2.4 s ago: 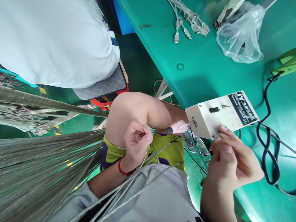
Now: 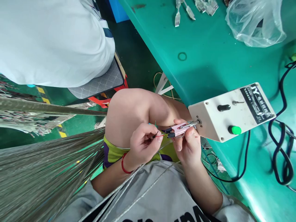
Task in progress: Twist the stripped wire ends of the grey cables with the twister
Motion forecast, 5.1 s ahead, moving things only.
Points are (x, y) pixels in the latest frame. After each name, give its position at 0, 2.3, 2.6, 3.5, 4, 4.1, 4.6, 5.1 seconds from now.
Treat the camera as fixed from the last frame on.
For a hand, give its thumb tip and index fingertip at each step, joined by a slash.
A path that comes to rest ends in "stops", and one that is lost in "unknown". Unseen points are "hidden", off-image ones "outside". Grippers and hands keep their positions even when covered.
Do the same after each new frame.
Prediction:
grey cable with stripped wire ends: (130, 177) (128, 179) (129, 176) (131, 177) (129, 183) (129, 184) (127, 194) (127, 189)
left hand: (163, 135)/(159, 137) (160, 139)/(156, 139) (162, 136)/(158, 138) (163, 135)/(159, 138) (162, 137)/(159, 139) (161, 138)/(158, 139) (166, 158)/(165, 160) (171, 158)/(170, 161)

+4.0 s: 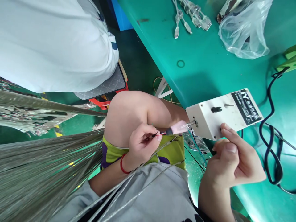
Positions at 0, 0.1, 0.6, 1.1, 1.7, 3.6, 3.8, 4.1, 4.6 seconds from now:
grey cable with stripped wire ends: (129, 177) (129, 178) (128, 185) (128, 182) (128, 177) (128, 172) (129, 173) (129, 176) (128, 172)
left hand: (161, 135)/(158, 137) (160, 135)/(157, 138) (165, 154)/(164, 154) (169, 155)/(168, 157) (163, 142)/(159, 142) (157, 138)/(154, 138) (160, 145)/(159, 146) (167, 154)/(168, 156) (168, 157)/(169, 158)

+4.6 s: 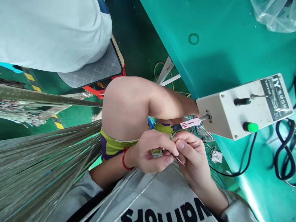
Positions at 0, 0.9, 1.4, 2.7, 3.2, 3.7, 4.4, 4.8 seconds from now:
grey cable with stripped wire ends: (128, 176) (129, 176) (126, 176) (128, 173) (129, 175) (126, 182) (126, 178) (128, 174)
left hand: (175, 159)/(176, 159) (172, 148)/(172, 148) (168, 149)/(167, 149) (168, 132)/(169, 134) (169, 134)/(169, 134) (162, 138)/(159, 138) (162, 135)/(159, 137) (165, 134)/(165, 135)
right hand: (176, 138)/(172, 142) (172, 147)/(173, 148) (181, 148)/(176, 149) (193, 136)/(173, 128) (233, 142)/outside (218, 142)/(220, 126) (190, 130)/(177, 118) (202, 117)/(180, 115)

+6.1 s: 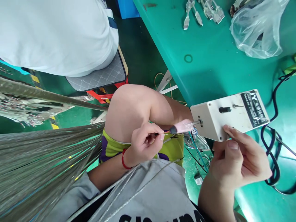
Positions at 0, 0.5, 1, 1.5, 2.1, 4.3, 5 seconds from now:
grey cable with stripped wire ends: (129, 174) (125, 179) (127, 177) (127, 175) (127, 173) (130, 180) (128, 174)
left hand: (164, 135)/(162, 136) (161, 150)/(164, 150) (165, 151)/(169, 154) (164, 146)/(167, 150) (161, 138)/(162, 140) (157, 139)/(156, 138) (161, 146)/(163, 147)
right hand: (229, 139)/(233, 129) (166, 155)/(164, 148) (167, 148)/(165, 150) (172, 142)/(169, 145) (199, 123)/(176, 118) unknown

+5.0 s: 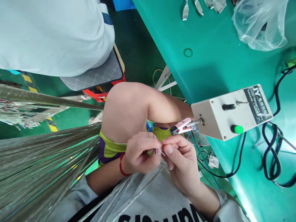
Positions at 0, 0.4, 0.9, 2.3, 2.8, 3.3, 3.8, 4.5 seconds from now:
grey cable with stripped wire ends: (127, 180) (125, 180) (126, 179) (131, 173) (131, 173) (130, 178) (131, 181) (129, 178)
left hand: (161, 148)/(163, 148) (162, 158)/(163, 158) (162, 150)/(160, 152) (166, 134)/(164, 135) (166, 133)/(167, 137) (165, 135)/(163, 136) (159, 136)/(157, 136) (163, 137)/(160, 137)
right hand: (163, 146)/(161, 146) (164, 142)/(161, 142) (169, 137)/(164, 135) (195, 122)/(178, 119) (196, 125)/(172, 126) unknown

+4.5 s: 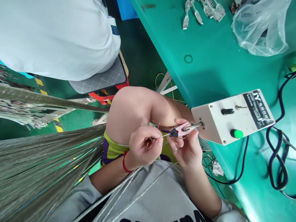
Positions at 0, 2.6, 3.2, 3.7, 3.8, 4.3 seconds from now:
grey cable with stripped wire ends: (129, 178) (126, 196) (141, 220) (144, 221) (144, 221) (141, 216)
left hand: (163, 139)/(160, 139) (167, 158)/(165, 159) (182, 177)/(184, 179) (188, 183)/(186, 190) (187, 182)/(187, 189) (184, 176)/(183, 181)
right hand: (194, 126)/(175, 121) (178, 171)/(172, 157) (181, 168)/(176, 156) (188, 171)/(178, 168) (190, 169)/(176, 170) (188, 162)/(178, 173)

